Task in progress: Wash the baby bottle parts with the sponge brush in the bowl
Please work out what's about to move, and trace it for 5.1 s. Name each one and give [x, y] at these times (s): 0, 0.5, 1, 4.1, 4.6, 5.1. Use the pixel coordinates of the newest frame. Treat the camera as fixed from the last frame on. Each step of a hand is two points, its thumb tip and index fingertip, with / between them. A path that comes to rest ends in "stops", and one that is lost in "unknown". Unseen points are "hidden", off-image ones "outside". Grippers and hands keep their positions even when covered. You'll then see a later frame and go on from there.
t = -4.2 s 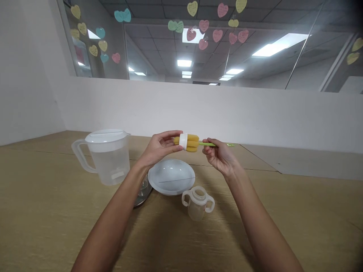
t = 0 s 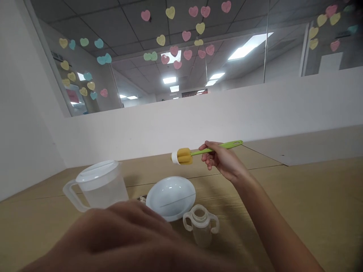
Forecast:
yellow sponge brush with green handle: [203, 151] [199, 154] [197, 158] [203, 154] [207, 152] [207, 152]
white bottle collar ring: [175, 157] [170, 159] [165, 165] [133, 211] [132, 216] [132, 216]
right hand: [206, 144]/[201, 149] [202, 144]/[197, 151] [198, 149]/[194, 157] [202, 145]/[201, 152] [206, 143]/[204, 151] [206, 143]/[204, 150]

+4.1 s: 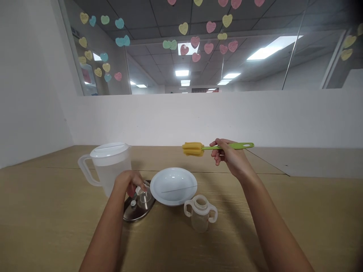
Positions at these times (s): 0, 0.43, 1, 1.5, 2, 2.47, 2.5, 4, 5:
yellow sponge brush with green handle: [213, 148] [217, 147] [217, 146] [217, 147] [218, 147] [220, 146] [220, 146] [207, 152] [193, 148]
clear baby bottle with white handles: [200, 213] [200, 213] [200, 213] [200, 211] [198, 212] [198, 212] [198, 212] [173, 158] [180, 161]
left hand: [148, 194]/[143, 190] [167, 180]/[167, 162] [191, 213]/[189, 205] [193, 206]/[189, 202] [187, 215]/[184, 204] [194, 221]/[197, 206] [194, 221]/[197, 206] [178, 162]/[183, 149] [190, 166]/[186, 145]
right hand: [214, 139]/[211, 146] [218, 138]/[215, 145] [219, 138]/[215, 145] [219, 138]/[216, 146] [220, 139]/[216, 145] [222, 139]/[217, 145] [222, 138]/[217, 144] [207, 144]/[203, 150] [188, 155]/[188, 151]

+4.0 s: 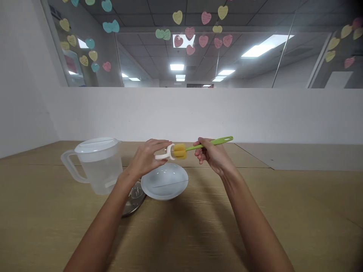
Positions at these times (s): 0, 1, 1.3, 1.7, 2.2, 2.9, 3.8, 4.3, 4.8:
yellow sponge brush with green handle: [197, 147] [183, 144] [184, 143] [183, 144] [184, 149] [223, 137] [200, 144] [185, 153] [175, 160]
clear baby bottle with white handles: [163, 153] [170, 156] [171, 154] [168, 152] [168, 156] [159, 157] [159, 160] [159, 164] [163, 168]
left hand: [168, 158]/[173, 145] [180, 162]/[177, 141] [183, 159]/[177, 139] [178, 154]/[173, 138] [178, 161]/[176, 146] [170, 164]/[169, 149] [171, 169]/[172, 150] [169, 174]/[173, 156] [170, 175]/[174, 158]
right hand: [197, 139]/[194, 146] [178, 150]/[178, 146] [179, 149]/[180, 144] [178, 150]/[176, 145] [182, 145]/[182, 146] [231, 130]/[231, 131] [207, 136]/[208, 137] [191, 148]/[189, 146] [180, 152]/[178, 151]

